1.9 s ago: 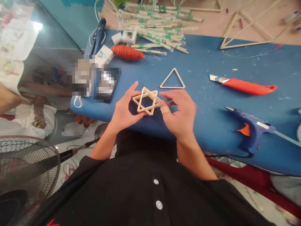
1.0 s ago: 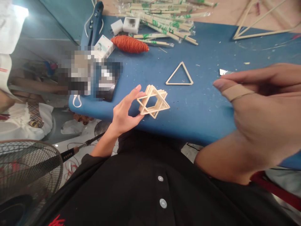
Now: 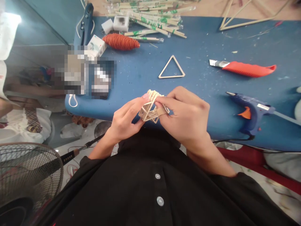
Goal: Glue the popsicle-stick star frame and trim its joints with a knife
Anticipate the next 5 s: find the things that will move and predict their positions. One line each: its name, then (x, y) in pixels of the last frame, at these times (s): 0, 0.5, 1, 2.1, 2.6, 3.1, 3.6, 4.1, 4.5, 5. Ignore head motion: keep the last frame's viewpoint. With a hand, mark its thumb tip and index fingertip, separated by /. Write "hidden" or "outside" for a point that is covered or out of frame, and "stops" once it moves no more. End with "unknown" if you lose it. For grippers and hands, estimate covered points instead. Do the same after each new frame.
stacked wooden stick star frame: (153, 107) (154, 110) (147, 97) (151, 102) (148, 100) (165, 95) (182, 87) (179, 82) (177, 83) (172, 65)
left hand: (147, 114)/(149, 97) (148, 115)/(146, 97) (152, 112)/(137, 86) (156, 115)/(147, 91) (148, 108)/(144, 89) (156, 124)/(160, 78) (168, 113)/(184, 60) (162, 102)/(166, 46) (166, 104)/(165, 55) (149, 90)/(156, 83)
right hand: (160, 100)/(154, 105) (160, 106)/(156, 111) (208, 96)/(207, 99) (152, 107)/(150, 89) (152, 122)/(151, 81) (162, 109)/(167, 80) (168, 118)/(182, 69) (163, 106)/(174, 62) (164, 97)/(165, 66) (175, 111)/(202, 11)

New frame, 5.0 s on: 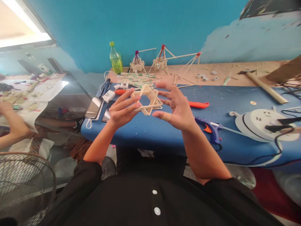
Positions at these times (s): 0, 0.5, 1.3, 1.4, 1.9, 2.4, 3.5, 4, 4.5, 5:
stacked wooden stick star frame: (147, 100) (146, 102) (152, 115) (153, 115) (145, 110) (144, 110) (138, 103) (141, 105) (144, 107) (139, 112)
left hand: (140, 111)/(142, 106) (141, 115)/(140, 100) (142, 117)/(144, 118) (143, 117)/(146, 118) (140, 116)/(138, 113) (144, 121)/(137, 111) (138, 114)/(129, 106) (141, 118)/(132, 107) (143, 118)/(134, 108) (133, 113)/(129, 108)
right hand: (150, 115)/(152, 87) (150, 106)/(152, 91) (147, 117)/(150, 116) (145, 118)/(149, 117) (154, 111)/(154, 115) (154, 113)/(152, 116) (160, 119)/(158, 119) (150, 115)/(149, 114) (149, 114)/(148, 117) (167, 115)/(161, 110)

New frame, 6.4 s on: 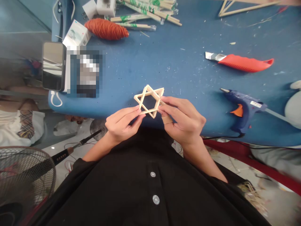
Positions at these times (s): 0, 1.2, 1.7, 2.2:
wooden stick triangle: (149, 102) (150, 103) (125, 75) (120, 76)
left hand: (143, 113)/(143, 112) (141, 111)/(140, 111) (119, 91)/(119, 89) (139, 113)/(133, 86)
right hand: (161, 110)/(155, 109) (162, 109)/(158, 111) (205, 113)/(205, 115) unknown

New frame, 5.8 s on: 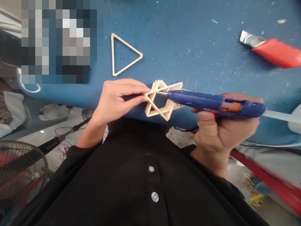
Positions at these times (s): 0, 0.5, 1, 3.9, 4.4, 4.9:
blue hot glue gun: hidden (215, 103) (222, 104) hidden (234, 110) (213, 114)

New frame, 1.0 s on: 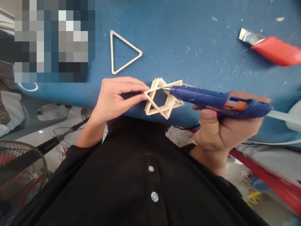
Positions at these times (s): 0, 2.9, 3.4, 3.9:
blue hot glue gun: (221, 102) hidden (232, 109) (212, 112)

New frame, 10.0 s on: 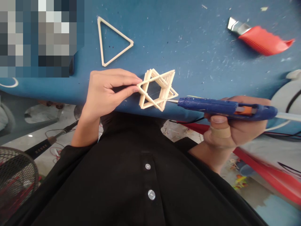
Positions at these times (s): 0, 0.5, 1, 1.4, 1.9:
wooden stick triangle: (112, 42) (112, 42) (112, 42) (112, 42) (112, 35)
blue hot glue gun: hidden (227, 111) (256, 95) (250, 70) (284, 74)
left hand: (141, 87)/(144, 86) (140, 87)/(145, 87) (138, 85)/(145, 87) (140, 79)/(146, 81) (119, 56)/(128, 54)

